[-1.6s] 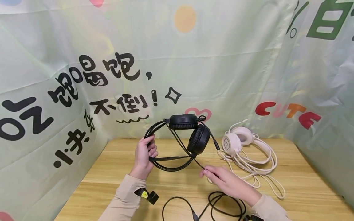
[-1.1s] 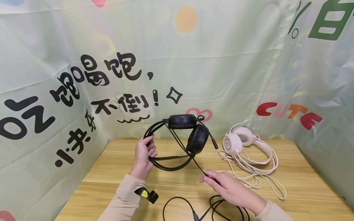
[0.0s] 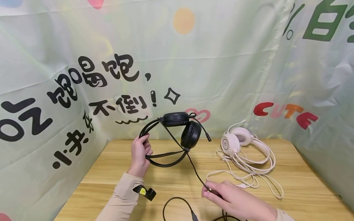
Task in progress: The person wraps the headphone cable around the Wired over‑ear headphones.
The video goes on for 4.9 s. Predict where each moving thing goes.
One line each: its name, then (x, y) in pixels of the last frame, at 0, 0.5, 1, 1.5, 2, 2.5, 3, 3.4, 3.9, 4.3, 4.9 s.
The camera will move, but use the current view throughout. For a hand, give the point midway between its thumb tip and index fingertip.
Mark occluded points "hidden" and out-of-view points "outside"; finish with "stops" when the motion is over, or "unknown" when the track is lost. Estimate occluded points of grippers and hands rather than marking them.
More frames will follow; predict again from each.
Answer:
black wired over-ear headphones: (175, 138) (172, 138) (171, 140) (169, 140) (168, 140) (168, 142) (171, 146) (174, 151) (178, 156) (180, 163) (183, 173)
left hand: (150, 137) (146, 138) (145, 139) (144, 139) (143, 138) (143, 138) (148, 139) (152, 141) (158, 143) (162, 147) (168, 153)
right hand: (209, 198) (212, 205) (217, 207) (221, 210) (228, 208) (233, 198) (235, 186) (235, 176) (230, 164) (225, 157) (220, 152)

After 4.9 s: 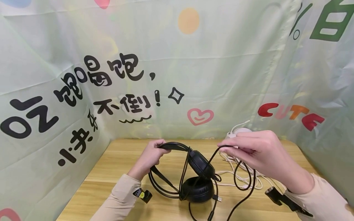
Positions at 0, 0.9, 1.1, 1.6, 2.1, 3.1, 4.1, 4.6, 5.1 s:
black wired over-ear headphones: (187, 173) (193, 186) (193, 187) (196, 189) (197, 189) (200, 186) (201, 181) (201, 177) (202, 173)
left hand: (172, 153) (180, 160) (180, 161) (181, 164) (180, 165) (180, 161) (177, 157) (175, 155) (176, 151)
right hand: (225, 152) (218, 144) (217, 143) (217, 142) (217, 142) (215, 144) (210, 149) (209, 151) (214, 154)

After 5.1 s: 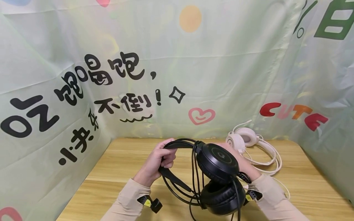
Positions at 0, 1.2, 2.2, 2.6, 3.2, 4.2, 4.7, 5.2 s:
black wired over-ear headphones: (203, 174) (201, 162) (197, 151) (195, 145) (187, 135) (180, 135) stops
left hand: (177, 151) (172, 144) (167, 139) (165, 136) (158, 132) (153, 134) stops

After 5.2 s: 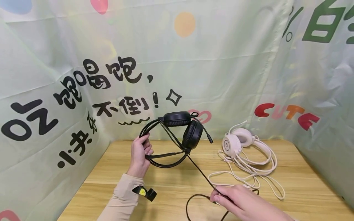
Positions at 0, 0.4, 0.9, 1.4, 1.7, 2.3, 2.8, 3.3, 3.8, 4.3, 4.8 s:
black wired over-ear headphones: (176, 138) (175, 138) (174, 138) (172, 137) (169, 137) (165, 138) (166, 142) (171, 148) (181, 159) (186, 171) (191, 180)
left hand: (150, 137) (149, 137) (147, 138) (147, 136) (144, 137) (141, 138) (142, 139) (148, 142) (161, 146) (169, 153) (176, 159)
right hand: (216, 203) (221, 205) (227, 211) (234, 214) (237, 216) (246, 218) (252, 214) (255, 209) (259, 195) (256, 178) (248, 168)

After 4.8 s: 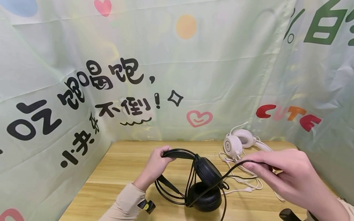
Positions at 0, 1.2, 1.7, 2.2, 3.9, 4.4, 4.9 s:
black wired over-ear headphones: (192, 180) (201, 192) (203, 195) (205, 196) (207, 189) (207, 184) (206, 176)
left hand: (177, 160) (186, 170) (187, 173) (189, 175) (184, 165) (183, 161) (181, 156)
right hand: (249, 169) (232, 145) (231, 140) (229, 137) (217, 148) (213, 154) (220, 159)

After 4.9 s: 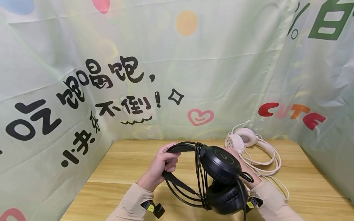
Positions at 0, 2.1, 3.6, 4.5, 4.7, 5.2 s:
black wired over-ear headphones: (207, 176) (194, 151) (181, 140) (178, 141) (179, 143) (183, 147)
left hand: (182, 156) (168, 142) (154, 139) (152, 140) (153, 141) (158, 142)
right hand: (221, 159) (210, 179) (212, 202) (225, 213) (228, 214) (237, 218)

